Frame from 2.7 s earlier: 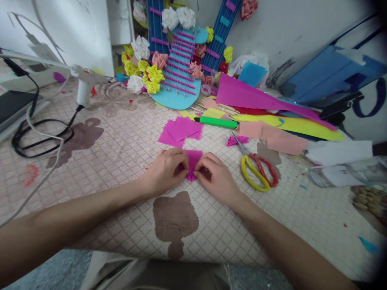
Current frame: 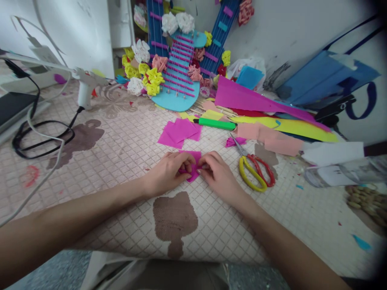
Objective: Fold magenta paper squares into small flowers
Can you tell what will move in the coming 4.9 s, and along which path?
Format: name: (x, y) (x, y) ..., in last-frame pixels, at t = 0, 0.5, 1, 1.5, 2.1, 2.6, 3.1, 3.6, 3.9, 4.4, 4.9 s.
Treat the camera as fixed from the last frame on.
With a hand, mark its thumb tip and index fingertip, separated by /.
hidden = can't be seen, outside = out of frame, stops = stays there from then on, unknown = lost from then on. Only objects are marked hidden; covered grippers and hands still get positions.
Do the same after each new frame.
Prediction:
folded magenta paper square: (192, 165) (193, 165) (193, 166) (190, 165) (191, 167) (196, 165) (186, 174) (190, 168) (190, 176) (191, 171) (191, 171)
left hand: (188, 174)/(192, 169) (193, 178)/(193, 167) (192, 173)/(191, 166) (185, 170)/(187, 155) (185, 155)/(185, 155) (190, 162)/(193, 150) (187, 160)/(192, 154) (184, 163)/(188, 150) (181, 187)/(188, 177) (180, 178)/(182, 180) (179, 178)/(179, 180)
right hand: (203, 169)/(200, 168) (197, 174)/(198, 167) (199, 170)/(200, 164) (188, 179)/(195, 168) (200, 161)/(202, 152) (204, 157)/(208, 150) (208, 166)/(196, 162) (207, 175)/(203, 176) (202, 182)/(200, 182) (201, 183)/(199, 182) (200, 186)/(200, 182)

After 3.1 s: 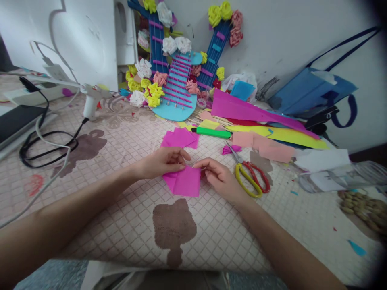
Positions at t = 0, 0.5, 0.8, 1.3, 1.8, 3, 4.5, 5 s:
folded magenta paper square: (184, 181) (189, 176) (188, 183) (190, 178) (189, 178) (189, 185) stops
left hand: (186, 168)/(191, 162) (183, 171)/(187, 158) (180, 194)/(187, 184) (179, 185)/(181, 187) (178, 185)/(178, 187) (182, 191)/(181, 193) (184, 188)/(185, 192) (184, 189)/(186, 188)
right hand: (205, 173)/(194, 169) (204, 182)/(201, 183) (200, 189)/(198, 189) (200, 189)/(197, 189) (199, 192)/(198, 189) (198, 200)/(193, 200) (199, 194)/(200, 196) (196, 198)/(195, 191)

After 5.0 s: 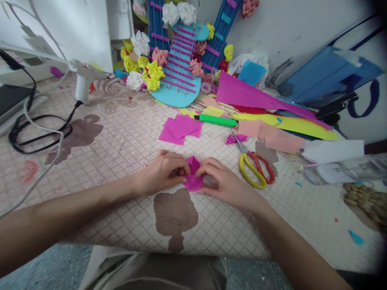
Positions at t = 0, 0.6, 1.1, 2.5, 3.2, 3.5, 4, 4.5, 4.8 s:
left hand: (185, 178)/(187, 178) (182, 175)/(181, 177) (186, 176)/(185, 178) (185, 177)/(186, 176) (184, 181)/(185, 177) (182, 187)/(185, 178) (182, 175)/(183, 176) (186, 181)/(188, 182) (184, 180)/(187, 181)
right hand: (198, 188)/(197, 181) (202, 182)/(200, 184) (198, 181)/(197, 183) (196, 178)/(196, 181) (193, 184)/(193, 181) (189, 192)/(193, 182) (187, 184)/(192, 180) (191, 183)/(194, 177) (203, 178)/(200, 175)

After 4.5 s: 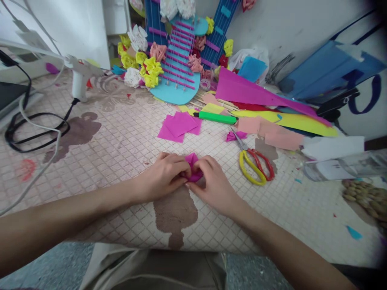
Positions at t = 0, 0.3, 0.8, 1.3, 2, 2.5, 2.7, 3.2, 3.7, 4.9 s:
left hand: (186, 179)/(188, 180) (184, 178)/(187, 179) (185, 162)/(183, 160) (188, 162)/(187, 161) (189, 158)/(189, 151) (182, 153)/(186, 152) (183, 150)/(185, 146) (184, 176)/(185, 171) (182, 168)/(181, 171) (183, 171)/(180, 172)
right hand: (191, 181)/(193, 174) (203, 176)/(199, 173) (213, 163)/(205, 162) (203, 164)/(202, 160) (203, 164)/(205, 161) (209, 164)/(199, 162) (208, 164)/(200, 163) (205, 170)/(201, 170) (203, 172)/(201, 174) (203, 172)/(203, 175)

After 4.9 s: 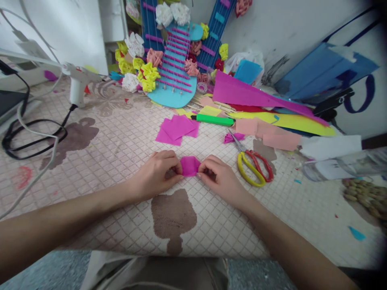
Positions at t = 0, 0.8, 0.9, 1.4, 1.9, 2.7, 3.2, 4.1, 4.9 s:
folded magenta paper square: (190, 166) (190, 166) (190, 166) (190, 166) (189, 166) (190, 165) (188, 166) (190, 169) (185, 155)
left hand: (181, 174)/(178, 175) (180, 171)/(177, 174) (180, 171)/(177, 174) (180, 170)/(177, 173) (178, 171)/(178, 171) (180, 171)/(181, 170) (179, 169)/(179, 160) (181, 162)/(184, 158) (185, 151)/(182, 155)
right hand: (202, 175)/(201, 178) (202, 173)/(202, 176) (201, 173)/(202, 176) (201, 172)/(202, 176) (202, 173)/(200, 173) (201, 173)/(198, 173) (202, 172)/(199, 171) (203, 167)/(202, 168) (189, 164)/(195, 160)

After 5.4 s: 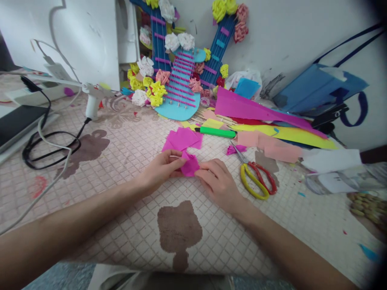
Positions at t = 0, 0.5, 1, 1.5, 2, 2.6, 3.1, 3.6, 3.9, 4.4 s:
folded magenta paper square: (189, 165) (196, 169) (198, 171) (202, 178) stops
left hand: (186, 160)/(185, 157) (185, 171)/(186, 168) (183, 171)/(193, 168) (193, 179)/(191, 182) (192, 182)/(194, 183) (192, 179)/(191, 182) (191, 178)/(190, 180) stops
right hand: (202, 176)/(194, 179) (214, 177)/(205, 176) (212, 176)/(208, 177) (215, 182)/(211, 179) (212, 187)/(207, 187) (212, 185)/(209, 189) (213, 185)/(212, 187) stops

